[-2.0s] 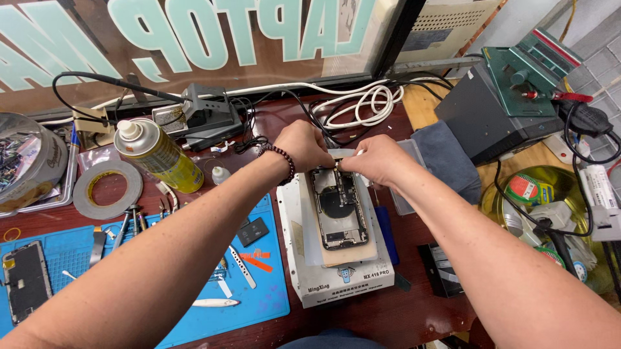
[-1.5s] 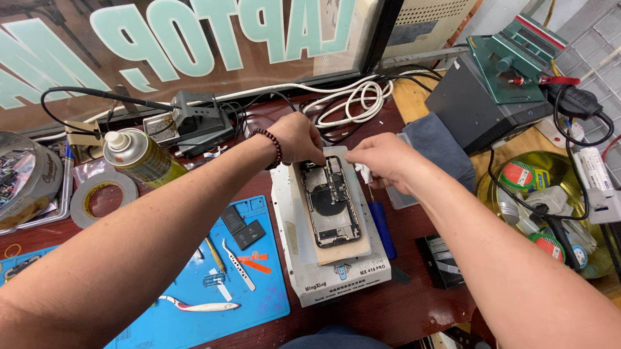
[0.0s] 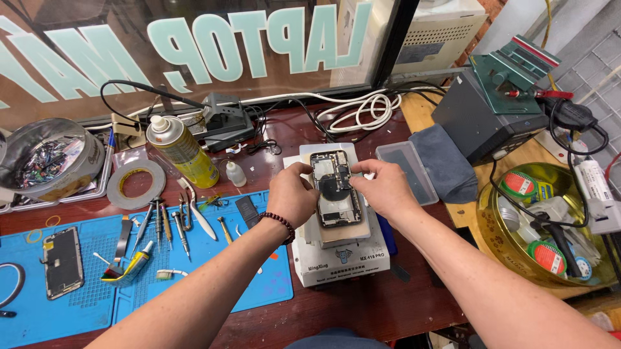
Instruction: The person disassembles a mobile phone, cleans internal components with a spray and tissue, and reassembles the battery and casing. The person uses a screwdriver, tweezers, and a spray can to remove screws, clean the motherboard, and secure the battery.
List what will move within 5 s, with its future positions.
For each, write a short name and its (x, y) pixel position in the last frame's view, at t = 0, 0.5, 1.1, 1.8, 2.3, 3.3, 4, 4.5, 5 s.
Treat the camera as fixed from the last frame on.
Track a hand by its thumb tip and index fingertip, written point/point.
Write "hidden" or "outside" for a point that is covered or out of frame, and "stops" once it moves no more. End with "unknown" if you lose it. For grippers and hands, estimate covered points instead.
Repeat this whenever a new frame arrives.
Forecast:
opened phone chassis: (335, 188) (324, 181) stops
black L-shaped phone battery: (248, 211) (248, 211) (248, 211) (248, 211) (252, 219) (207, 204) (241, 201) (245, 187) (239, 190)
crumpled white tissue: (368, 176) (317, 170) (152, 278) hidden hidden (105, 309) stops
left hand: (313, 191)/(310, 170) (319, 178)/(308, 163) (159, 278)/(153, 274) (261, 219)/(240, 206) (259, 216)/(242, 208) (231, 203)/(228, 182) (258, 212)/(264, 203) (233, 190)/(235, 183) (257, 203)/(255, 180)
right hand: (352, 180)/(354, 170) (327, 142)/(317, 154) (242, 204)/(240, 200) (275, 221)/(275, 213) (290, 212)/(287, 205) (264, 171)/(259, 172) (280, 180)/(280, 175) (275, 178)/(276, 167) (271, 183)/(275, 174)

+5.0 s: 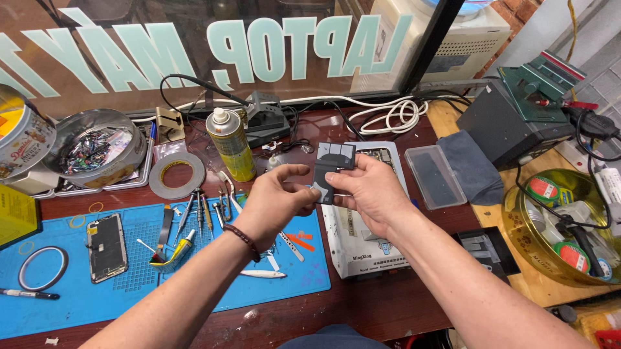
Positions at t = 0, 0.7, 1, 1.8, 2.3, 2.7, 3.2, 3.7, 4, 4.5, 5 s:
black L-shaped phone battery: (333, 171) (327, 188) (352, 172) (375, 165) (337, 183) (349, 210) (439, 203) (440, 224) (431, 222) (429, 208) (441, 188)
left hand: (318, 192)/(309, 172) (308, 163)/(309, 166) (282, 178)/(283, 187) (287, 196)/(282, 196) (330, 171)/(327, 173) (336, 187)/(331, 191) (360, 178)/(365, 209) (350, 214)/(354, 210) (347, 213)/(348, 206) (359, 202)/(357, 194) (354, 181)/(351, 176)
right hand: (331, 174)/(332, 166) (322, 195)/(323, 182) (337, 188)/(339, 178) (350, 193)/(350, 183) (328, 200)/(326, 189) (331, 218)/(331, 208) (390, 208)/(388, 196) (388, 212)/(377, 204) (375, 222)/(371, 205) (386, 217)/(383, 195) (416, 188)/(409, 179)

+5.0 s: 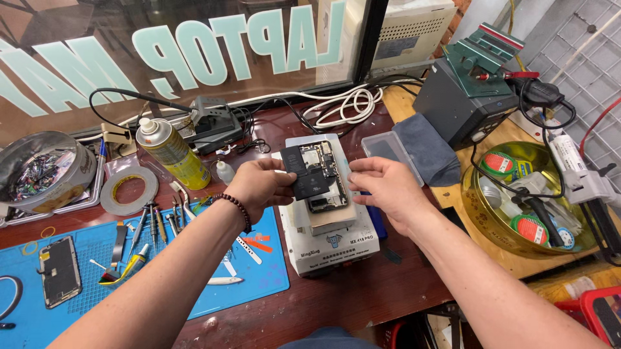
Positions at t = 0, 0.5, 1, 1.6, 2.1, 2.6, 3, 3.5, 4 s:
opened phone chassis: (323, 176) (323, 178) (323, 180) (321, 179) (321, 178) (321, 178) (323, 179) (323, 173) (323, 159)
black L-shaped phone battery: (303, 174) (318, 180) (319, 181) (318, 180) (318, 178) (318, 179) (320, 180) (319, 177) (317, 162)
left hand: (294, 175)/(293, 171) (310, 178)/(305, 173) (312, 178)/(305, 170) (312, 179)/(302, 166) (312, 178)/(302, 166) (313, 179)/(300, 165) (309, 180)/(298, 172) (311, 165)/(293, 162) (311, 150)/(315, 152)
right hand: (350, 175)/(348, 167) (342, 186)/(343, 173) (340, 190)/(343, 175) (338, 180)/(329, 169) (337, 180)/(327, 171) (342, 180)/(329, 166) (340, 182)/(345, 173) (338, 171)/(337, 172) (329, 174)/(328, 163)

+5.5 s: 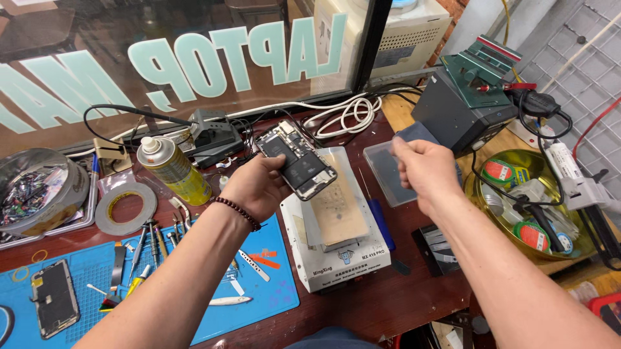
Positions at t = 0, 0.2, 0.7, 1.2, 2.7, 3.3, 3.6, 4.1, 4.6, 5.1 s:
opened phone chassis: (296, 160) (272, 178) (208, 201) (107, 273) (111, 191) stops
black L-shaped phone battery: (294, 164) (270, 180) (207, 205) (108, 275) (108, 197) (100, 198) (109, 204) (106, 201) (101, 196) (103, 201)
crumpled white tissue: (149, 310) (149, 310) (149, 310) (149, 310) hidden (89, 132) outside outside (68, 139) (14, 200)
left hand: (282, 155)/(289, 153) (265, 175)/(271, 171) (204, 200)/(207, 192) (99, 265)/(99, 261) (81, 187)/(103, 182) (59, 190)/(91, 180) (71, 186)/(97, 181) (72, 188)/(95, 186) (55, 191)/(91, 180) (66, 189)/(95, 184)
right hand: (392, 145)/(392, 157) (397, 169)/(397, 161) (322, 142)/(319, 138) (218, 211)/(218, 208) (147, 132)/(147, 127) (129, 127)/(130, 122) (66, 184)/(65, 175) (85, 199)/(79, 194) (122, 117)/(124, 125) (86, 197)/(85, 192)

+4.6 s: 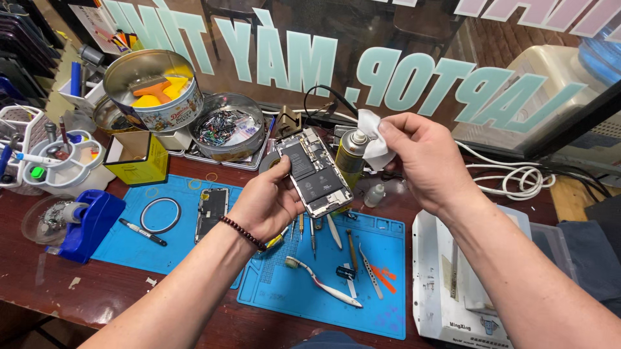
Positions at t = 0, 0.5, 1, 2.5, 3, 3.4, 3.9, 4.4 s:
opened phone chassis: (314, 173) (318, 177) (317, 177) (319, 182) (317, 182) (316, 188) (292, 170) (275, 187)
black L-shaped phone battery: (310, 175) (312, 181) (313, 180) (315, 186) (313, 185) (312, 191) (287, 173) (272, 190)
crumpled white tissue: (374, 139) (317, 172) (351, 165) hidden hidden (303, 159) (308, 193) (353, 240)
left hand: (285, 157)/(308, 159) (293, 159)/(313, 165) (289, 161)/(313, 162) (303, 172)/(316, 173) (282, 161)/(310, 167) (290, 168)/(311, 174) (263, 150)/(290, 156) (276, 183)/(280, 173)
right hand: (383, 125)/(375, 131) (320, 178)/(320, 174) (353, 156)/(351, 152) (352, 135)/(354, 132) (353, 133)/(354, 129) (304, 161)/(305, 157) (319, 194)/(314, 190) (353, 232)/(351, 231)

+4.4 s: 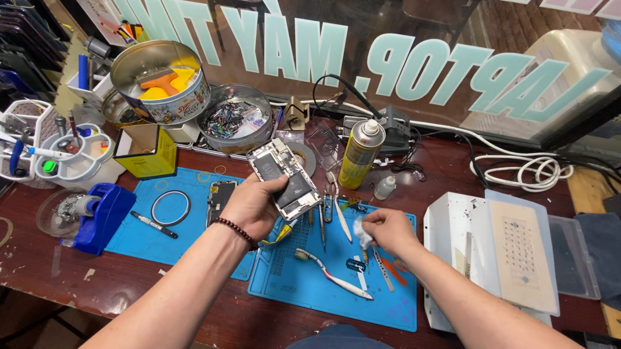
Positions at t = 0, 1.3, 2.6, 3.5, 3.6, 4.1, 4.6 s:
opened phone chassis: (284, 179) (458, 270) (601, 281) stops
black L-shaped phone battery: (281, 182) (418, 240) (513, 254) (521, 260) stops
crumpled white tissue: (363, 232) hidden (371, 252) hidden hidden hidden hidden
brass-coloured screwdriver: (365, 255) (365, 255) (365, 255) (359, 258) (358, 257) (362, 253) (506, 227)
perforated metal tweezers: (383, 269) (383, 269) (383, 269) (383, 269) (391, 275) (401, 265) (401, 265)
left hand: (285, 175)/(289, 164) (416, 227)/(423, 225) (490, 241)/(475, 218) (365, 240)/(346, 237) (362, 240)/(345, 235) (361, 236)/(351, 242) (485, 212)/(484, 219)
right hand: (363, 225)/(361, 224) (458, 198)/(451, 200) (526, 249)/(520, 230) (537, 255)/(535, 236) (539, 255)/(537, 236) (546, 254)/(541, 236) (502, 246)/(497, 223)

